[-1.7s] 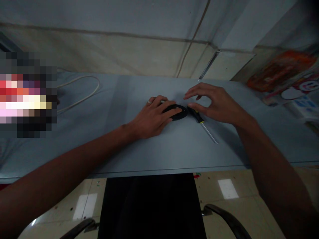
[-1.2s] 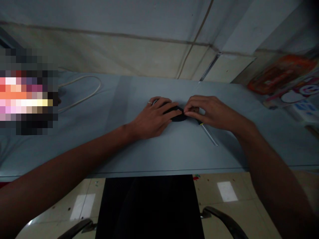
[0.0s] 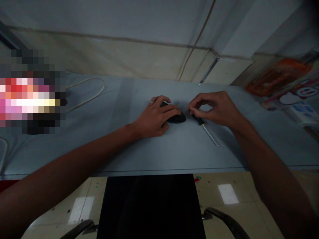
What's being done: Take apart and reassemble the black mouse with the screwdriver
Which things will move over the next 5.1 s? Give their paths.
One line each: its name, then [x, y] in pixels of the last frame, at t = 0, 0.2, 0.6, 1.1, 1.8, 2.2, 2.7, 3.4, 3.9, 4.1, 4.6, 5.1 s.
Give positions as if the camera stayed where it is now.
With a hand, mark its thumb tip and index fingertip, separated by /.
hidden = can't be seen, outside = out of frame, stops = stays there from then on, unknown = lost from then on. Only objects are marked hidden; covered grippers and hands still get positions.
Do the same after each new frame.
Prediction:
black mouse top shell: [174, 118] [174, 118] [174, 117] [175, 117] [176, 117] [177, 117] [176, 117] [177, 118] [182, 118] [183, 119] [184, 121] [171, 103]
black mouse base: [173, 114] [174, 114] [174, 113] [174, 113] [175, 114] [176, 113] [175, 114] [176, 114] [182, 125] [182, 127] [182, 128] [181, 124]
left hand: [165, 121]/[180, 114] [165, 121]/[180, 114] [165, 120]/[180, 113] [165, 121]/[180, 112] [166, 121]/[181, 113] [166, 120]/[181, 113] [166, 120]/[180, 112] [166, 120]/[181, 111] [173, 127]/[179, 104] [175, 133]/[181, 108] [173, 132]/[182, 110] [171, 109]/[172, 95]
right hand: [190, 111]/[191, 111] [190, 107]/[189, 105] [192, 97]/[190, 97] [189, 97]/[186, 97] [186, 103]/[178, 93] [185, 103]/[184, 96] [196, 110]/[199, 104] [195, 109]/[194, 102] [181, 130]/[176, 108] [183, 131]/[181, 114] [184, 132]/[183, 116] [193, 102]/[188, 95]

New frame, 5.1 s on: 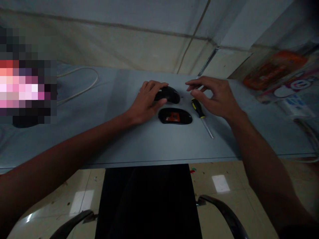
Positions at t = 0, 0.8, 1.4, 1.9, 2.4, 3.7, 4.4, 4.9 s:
black mouse top shell: [167, 95] [176, 98] [172, 94] stops
small circuit board: [173, 117] [173, 117] [179, 107] [180, 100] stops
left hand: [167, 101]/[168, 87] [177, 107]/[178, 96] [180, 111]/[181, 109] [179, 109]/[175, 93] [178, 107]/[174, 91] [179, 114]/[179, 86] [179, 109]/[174, 92] [178, 109]/[174, 93]
right hand: [189, 94]/[184, 87] [196, 84]/[194, 88] [183, 96]/[180, 98] [187, 95]/[182, 94] [178, 109]/[179, 94] [191, 96]/[196, 108] [183, 110]/[185, 91] [184, 109]/[186, 92]

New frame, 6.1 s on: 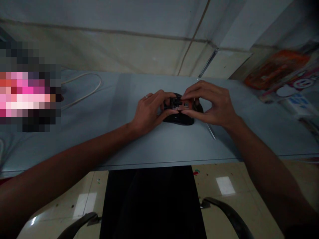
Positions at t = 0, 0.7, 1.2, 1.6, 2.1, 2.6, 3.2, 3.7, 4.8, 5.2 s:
black mouse top shell: [171, 96] [171, 96] [171, 96] [171, 96] [171, 96] [173, 98] [190, 100] [182, 111] [175, 114] [174, 113]
black mouse base: [178, 119] [178, 117] [177, 117] [177, 117] [178, 116] [178, 116] [178, 115] [178, 118] [175, 111] [175, 109]
small circuit board: [181, 104] [189, 109] [177, 115] [175, 115] [176, 116] [176, 116] [176, 116] hidden hidden hidden
left hand: [181, 114]/[175, 99] [171, 125]/[177, 96] [174, 124]/[176, 97] [175, 124]/[178, 98] [176, 121]/[177, 102] [172, 116]/[175, 113] [171, 122]/[168, 101] [170, 122]/[171, 99] [172, 102]/[173, 101] [170, 100]/[172, 102]
right hand: [182, 112]/[180, 102] [183, 116]/[176, 105] [177, 119]/[169, 112] [177, 119]/[170, 112] [181, 106]/[176, 103] [176, 105]/[170, 96] [195, 109]/[187, 96] [182, 121]/[174, 111] [189, 103]/[186, 107] [190, 99]/[184, 101]

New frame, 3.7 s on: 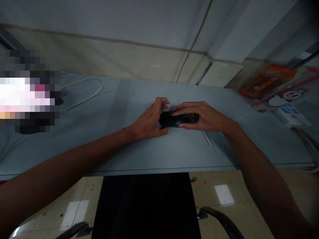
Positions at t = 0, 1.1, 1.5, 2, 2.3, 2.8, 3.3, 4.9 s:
black and yellow screwdriver: [205, 135] [205, 135] [205, 135] [205, 135] [205, 135] [205, 135] [205, 135] [209, 87]
black mouse top shell: [179, 118] [173, 121] [171, 119] [172, 118] [172, 118] [171, 118] [171, 119] [175, 123]
black mouse base: [175, 124] [173, 117] [172, 115] [172, 114] [171, 115] [171, 114] [171, 115] [174, 118]
left hand: [168, 127]/[169, 106] [170, 109]/[171, 107] [168, 106]/[170, 109] [170, 116]/[171, 108] [170, 116]/[171, 108] [171, 116]/[171, 108] [171, 115]/[173, 108] [176, 128]/[183, 118]
right hand: [180, 127]/[172, 117] [187, 110]/[183, 113] [188, 106]/[182, 107] [187, 103]/[183, 102] [184, 109]/[185, 110] [182, 113]/[182, 115] [181, 116]/[186, 114] [206, 88]/[230, 61]

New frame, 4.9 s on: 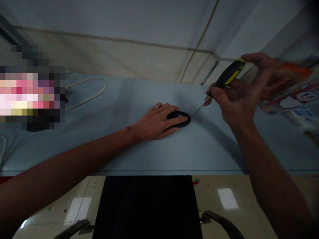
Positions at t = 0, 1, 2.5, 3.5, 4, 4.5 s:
black and yellow screwdriver: [217, 86] hidden [219, 99] stops

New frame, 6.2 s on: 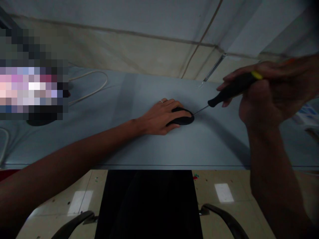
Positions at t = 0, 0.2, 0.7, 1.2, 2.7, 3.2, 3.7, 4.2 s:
black and yellow screwdriver: [222, 96] [224, 97] [223, 97] [223, 98] [221, 98] [213, 96] [202, 117] [212, 131]
black mouse top shell: [181, 121] [182, 121] [181, 121] [181, 121] [181, 121] [182, 122] [182, 122] [178, 107]
left hand: [184, 127]/[190, 116] [183, 128]/[190, 116] [183, 128]/[190, 116] [183, 127]/[190, 117] [182, 127]/[190, 117] [182, 128]/[191, 118] [181, 126]/[193, 117] [188, 128]/[203, 126]
right hand: [253, 87]/[264, 73] [240, 95]/[274, 74] [234, 101]/[267, 76] [236, 100]/[263, 79] [227, 100]/[250, 73] [212, 85]/[215, 77] [192, 107]/[188, 100] [190, 110]/[183, 117]

